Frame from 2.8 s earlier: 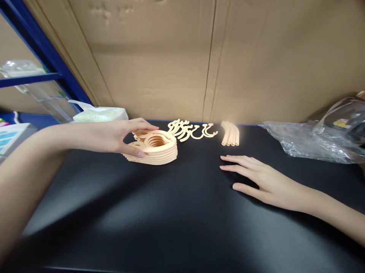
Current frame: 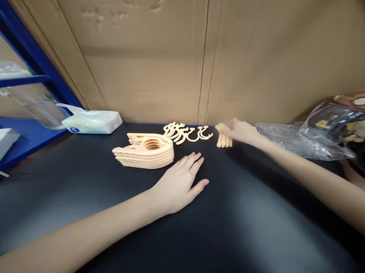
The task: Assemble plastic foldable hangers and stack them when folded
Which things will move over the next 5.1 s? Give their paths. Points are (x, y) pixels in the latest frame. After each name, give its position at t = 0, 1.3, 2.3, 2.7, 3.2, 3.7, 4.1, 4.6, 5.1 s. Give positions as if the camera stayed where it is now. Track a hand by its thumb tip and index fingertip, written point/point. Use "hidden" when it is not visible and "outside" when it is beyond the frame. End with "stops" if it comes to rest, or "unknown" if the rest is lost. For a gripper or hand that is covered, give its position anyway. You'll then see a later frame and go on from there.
curved plastic hanger arm: (227, 134) (216, 179) (212, 180) (212, 181) (217, 177) (221, 179) (222, 182) (223, 182) (218, 179)
curved plastic hanger arm: (230, 133) (216, 175) (211, 175) (212, 176) (217, 173) (221, 161) (221, 166) (218, 169) (217, 173)
left hand: (208, 181)/(203, 160) (205, 182)/(203, 178) (202, 182)/(198, 186) (203, 182)/(200, 186) (204, 176)/(203, 172) (203, 181)/(196, 180) (205, 182)/(197, 180) (205, 180)/(206, 170) (201, 178)/(203, 175)
right hand: (221, 131)/(230, 127) (219, 181)/(213, 178) (222, 180)/(220, 180) (222, 180)/(219, 181) (222, 177)/(214, 173) (224, 165)/(220, 163) (221, 170)/(217, 168) (221, 173)/(215, 170) (218, 182)/(211, 173)

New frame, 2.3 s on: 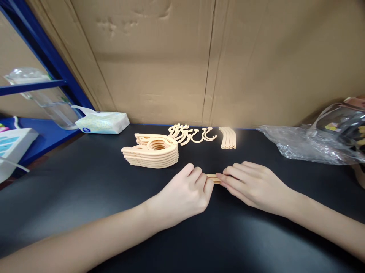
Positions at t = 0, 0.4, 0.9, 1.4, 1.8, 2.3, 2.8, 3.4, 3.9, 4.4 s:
curved plastic hanger arm: (216, 180) (216, 182) (221, 178) (225, 181) (226, 183) (226, 183) (221, 180) (219, 179) (226, 185) (225, 186)
curved plastic hanger arm: (215, 176) (216, 177) (221, 174) (225, 163) (225, 167) (221, 170) (221, 174) (222, 175) (224, 179) (223, 180)
left hand: (206, 182)/(202, 186) (207, 182)/(204, 186) (208, 177)/(207, 173) (207, 181)/(200, 181) (209, 182)/(201, 181) (209, 180)/(210, 171) (205, 178)/(207, 176) (208, 180)/(205, 175) (204, 183)/(202, 181) (208, 183)/(206, 180)
right hand: (226, 181)/(223, 181) (226, 180)/(223, 182) (226, 178)/(218, 174) (228, 166)/(224, 164) (225, 171)/(221, 169) (225, 174)/(219, 171) (222, 183)/(215, 174) (223, 180)/(217, 175) (221, 150)/(220, 148) (212, 136)/(213, 140)

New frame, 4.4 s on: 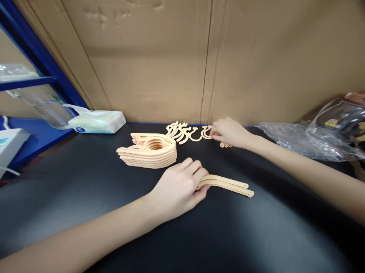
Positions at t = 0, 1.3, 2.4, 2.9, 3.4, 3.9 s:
plastic hanger hook: (206, 134) (232, 167) stops
plastic hanger end clip: hidden hidden (171, 131) (171, 131) (172, 128) (199, 109)
plastic hanger end clip: hidden hidden hidden hidden (172, 130) (200, 111)
left hand: (207, 183)/(206, 180) (201, 178)/(206, 179) (179, 126)/(171, 128) (174, 131)/(170, 130) (176, 127)/(175, 128) (201, 117)/(198, 114)
right hand: (211, 134)/(212, 138) (245, 173)/(240, 173) (249, 171)/(241, 171) (249, 172)/(241, 172) (248, 173)/(240, 172) (246, 174)/(239, 175)

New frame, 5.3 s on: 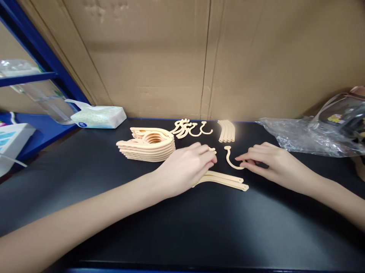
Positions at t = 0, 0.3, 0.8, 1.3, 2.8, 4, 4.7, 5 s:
curved plastic hanger arm: (221, 181) (221, 181) (223, 189) (222, 198) (209, 200) stops
curved plastic hanger arm: (220, 175) (220, 175) (220, 175) (220, 175) (205, 174) (205, 176) stops
plastic hanger hook: (230, 162) (231, 162) (232, 163) (227, 153) (227, 150) (230, 153) stops
left hand: (211, 162)/(212, 164) (205, 188)/(196, 182) (202, 190)/(196, 185) (206, 179)/(200, 177) (213, 180)/(213, 181) (213, 181)/(212, 176) stops
right hand: (244, 164)/(237, 162) (239, 155)/(228, 154) (238, 154)/(228, 154) (233, 156)/(234, 158) (226, 159)/(219, 145) (225, 163)/(224, 152) (225, 162)/(223, 147) (224, 161)/(222, 148)

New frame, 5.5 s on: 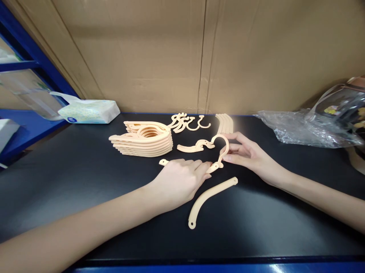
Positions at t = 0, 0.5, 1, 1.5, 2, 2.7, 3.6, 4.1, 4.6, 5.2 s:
curved plastic hanger arm: (208, 194) (208, 194) (208, 194) (212, 185) (221, 170) (220, 172) (223, 181) (225, 182) (227, 182) (222, 160)
curved plastic hanger arm: (201, 171) (200, 171) (184, 172) (177, 179) (176, 180) (176, 185) (181, 185) (174, 186) (174, 185) (172, 176)
plastic hanger hook: (226, 144) (227, 145) (212, 139) (202, 137) (200, 141) (204, 148) (213, 154) (216, 155) (219, 157) (217, 154)
left hand: (207, 175)/(206, 171) (207, 174)/(204, 173) (192, 171)/(204, 159) (198, 157)/(198, 163) (199, 156)/(204, 158) (203, 166)/(206, 170) (206, 172)/(211, 177) (205, 173)/(200, 192) (203, 178)/(201, 195) (211, 183)/(205, 177)
right hand: (224, 157)/(220, 139) (225, 156)/(219, 140) (225, 163)/(219, 149) (226, 177)/(216, 180) (223, 172)/(232, 175) (222, 174)/(230, 172) (220, 185)/(246, 185) (220, 187)/(249, 187) (219, 186)/(255, 183) (232, 162)/(230, 152)

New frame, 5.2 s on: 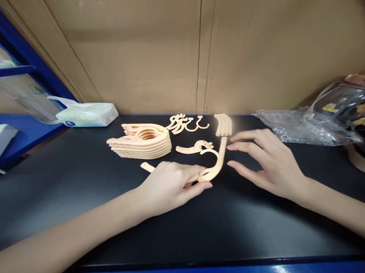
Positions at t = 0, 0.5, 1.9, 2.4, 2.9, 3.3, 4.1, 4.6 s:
curved plastic hanger arm: (220, 161) (222, 157) (226, 154) (228, 153) (237, 147) (239, 150) (232, 143) (233, 144)
curved plastic hanger arm: (171, 178) (176, 180) (229, 177) (225, 176) (229, 177) (229, 175) (225, 175) (224, 176)
plastic hanger hook: (216, 155) (215, 154) (222, 160) (223, 158) (230, 154) (231, 157) (227, 153) (226, 154)
plastic hanger end clip: (194, 147) (194, 147) (194, 147) (197, 146) (203, 145) (200, 155) (199, 177) (201, 179)
left hand: (210, 185)/(204, 179) (214, 197)/(210, 182) (208, 181)/(216, 175) (199, 149)/(197, 148) (200, 144)/(200, 147) (194, 164)/(196, 163) (210, 184)/(196, 183) (209, 182)/(197, 184)
right hand: (230, 163)/(228, 153) (224, 179)/(217, 169) (233, 154)/(227, 153) (226, 183)/(223, 178) (234, 178)/(232, 184) (231, 177)/(229, 180) (223, 178)/(218, 176) (222, 180)/(218, 175)

